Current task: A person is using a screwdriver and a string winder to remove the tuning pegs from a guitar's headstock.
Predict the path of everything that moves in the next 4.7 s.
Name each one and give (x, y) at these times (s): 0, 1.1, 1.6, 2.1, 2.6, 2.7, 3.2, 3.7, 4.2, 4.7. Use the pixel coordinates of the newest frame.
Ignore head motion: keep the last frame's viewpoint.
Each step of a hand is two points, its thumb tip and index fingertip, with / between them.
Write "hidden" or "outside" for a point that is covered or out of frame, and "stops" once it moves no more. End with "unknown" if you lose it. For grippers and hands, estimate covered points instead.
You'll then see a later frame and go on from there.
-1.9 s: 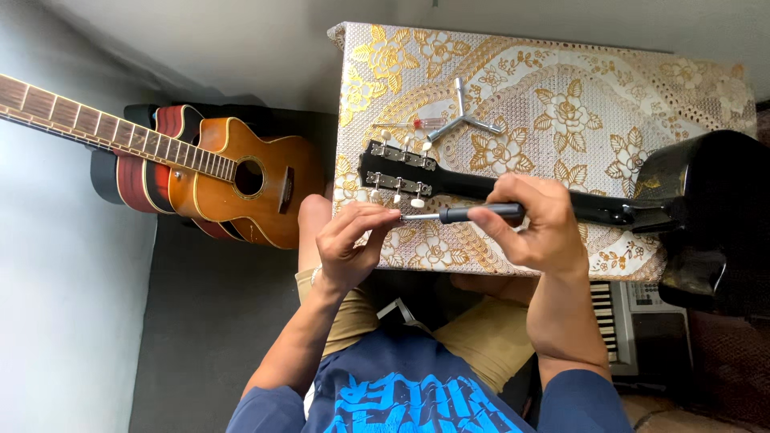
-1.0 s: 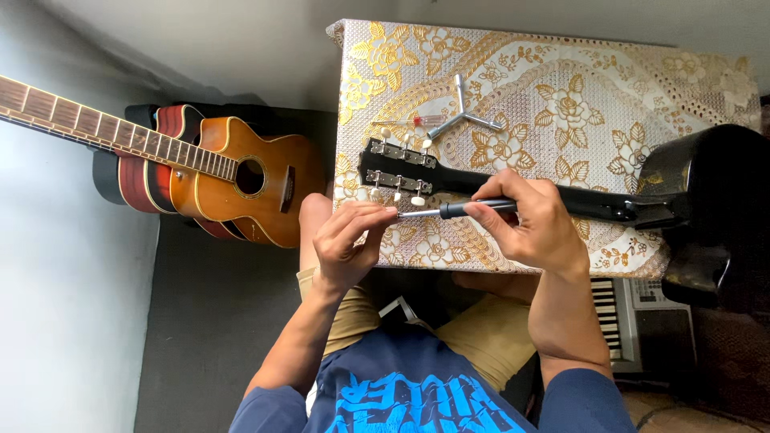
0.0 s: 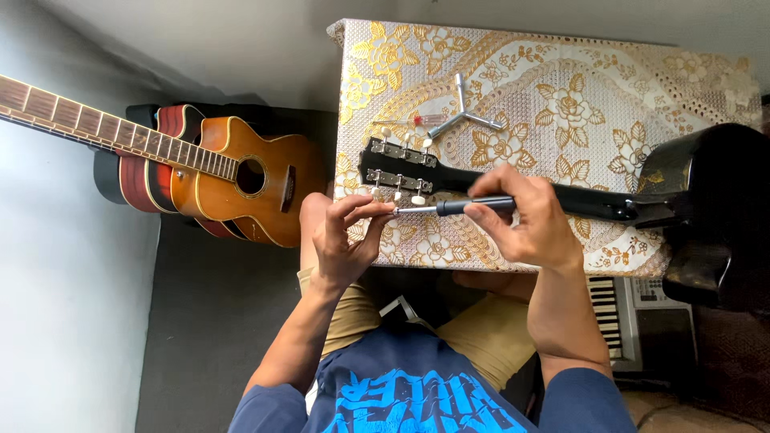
black-handled screwdriver: (460, 207) (460, 205) (475, 186) (532, 139) (519, 145) (519, 144) (535, 144) (537, 146) (532, 163) (532, 154)
metal tuner post with gear: (393, 212) (395, 209) (372, 189) hidden hidden hidden (371, 37) stops
left hand: (394, 210)/(373, 197) (394, 207)/(377, 201) (375, 191)/(371, 186) (364, 95)/(357, 90) (376, 43)/(370, 46) (373, 41)/(366, 41) (389, 183)/(381, 179) (393, 196)/(381, 194) (358, 120)/(353, 113) (379, 51)/(370, 53)
right hand: (470, 206)/(475, 201) (466, 205)/(474, 211) (485, 193)/(484, 183) (519, 153)/(536, 153) (515, 160)/(524, 159) (514, 158)/(524, 156) (528, 156)/(537, 136) (533, 162)/(542, 145) (520, 169)/(529, 156) (520, 160)/(523, 155)

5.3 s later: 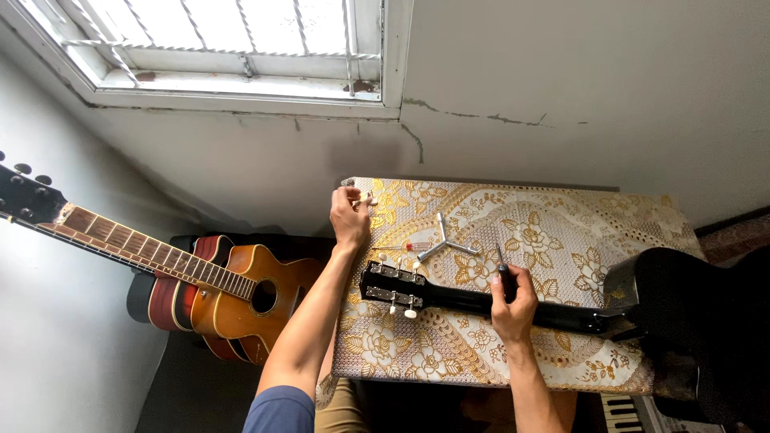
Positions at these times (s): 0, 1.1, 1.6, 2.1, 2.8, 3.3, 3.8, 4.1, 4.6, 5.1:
black-handled screwdriver: (505, 274) (431, 296) (410, 294) (409, 290) hidden hidden (403, 284) stops
left hand: (373, 199)/(360, 194) (409, 313)/(400, 289) (402, 305)/(399, 292) (401, 300)/(398, 294) (388, 304)/(356, 270) (393, 299)/(386, 293) stops
right hand: (496, 279)/(498, 272) (477, 264)/(466, 298) (430, 265)/(432, 295) (435, 253)/(421, 287) (425, 260)/(407, 294) (427, 262)/(421, 299) (417, 270)/(412, 270) (407, 284)/(411, 275) (411, 291)/(412, 286) (409, 292)/(411, 283)

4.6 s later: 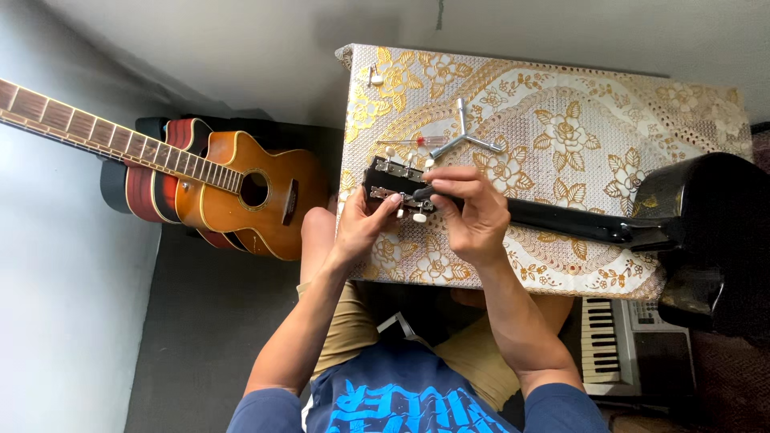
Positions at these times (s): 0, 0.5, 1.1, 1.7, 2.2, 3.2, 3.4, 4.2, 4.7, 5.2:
left hand: (401, 197)/(394, 192) (400, 197)/(393, 191) (398, 198)/(392, 189) (398, 198)/(391, 190) (397, 198)/(391, 191) (397, 199)/(391, 188) (399, 199)/(394, 188) (404, 202)/(394, 192) (403, 202)/(373, 178) (403, 205)/(371, 177)
right hand: (431, 193)/(433, 187) (427, 194)/(432, 184) (425, 191)/(436, 180) (434, 190)/(440, 182) (425, 194)/(438, 181) (430, 188)/(438, 180) (429, 194)/(440, 183) stops

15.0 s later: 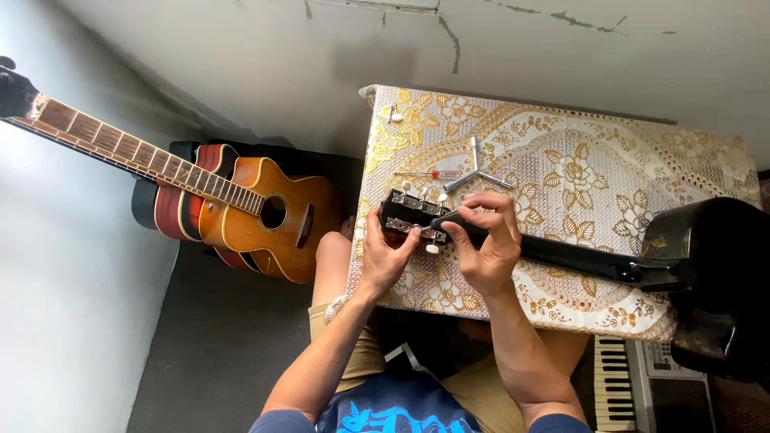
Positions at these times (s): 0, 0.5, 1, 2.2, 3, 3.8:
black-handled screwdriver: (446, 220) (446, 220) (447, 222) (446, 222) (446, 220) (495, 200)
right hand: (446, 220)/(459, 212) (446, 219)/(458, 211) (447, 218)/(459, 212) (453, 219)/(457, 211) (452, 220)/(455, 211) (486, 207)/(490, 201)

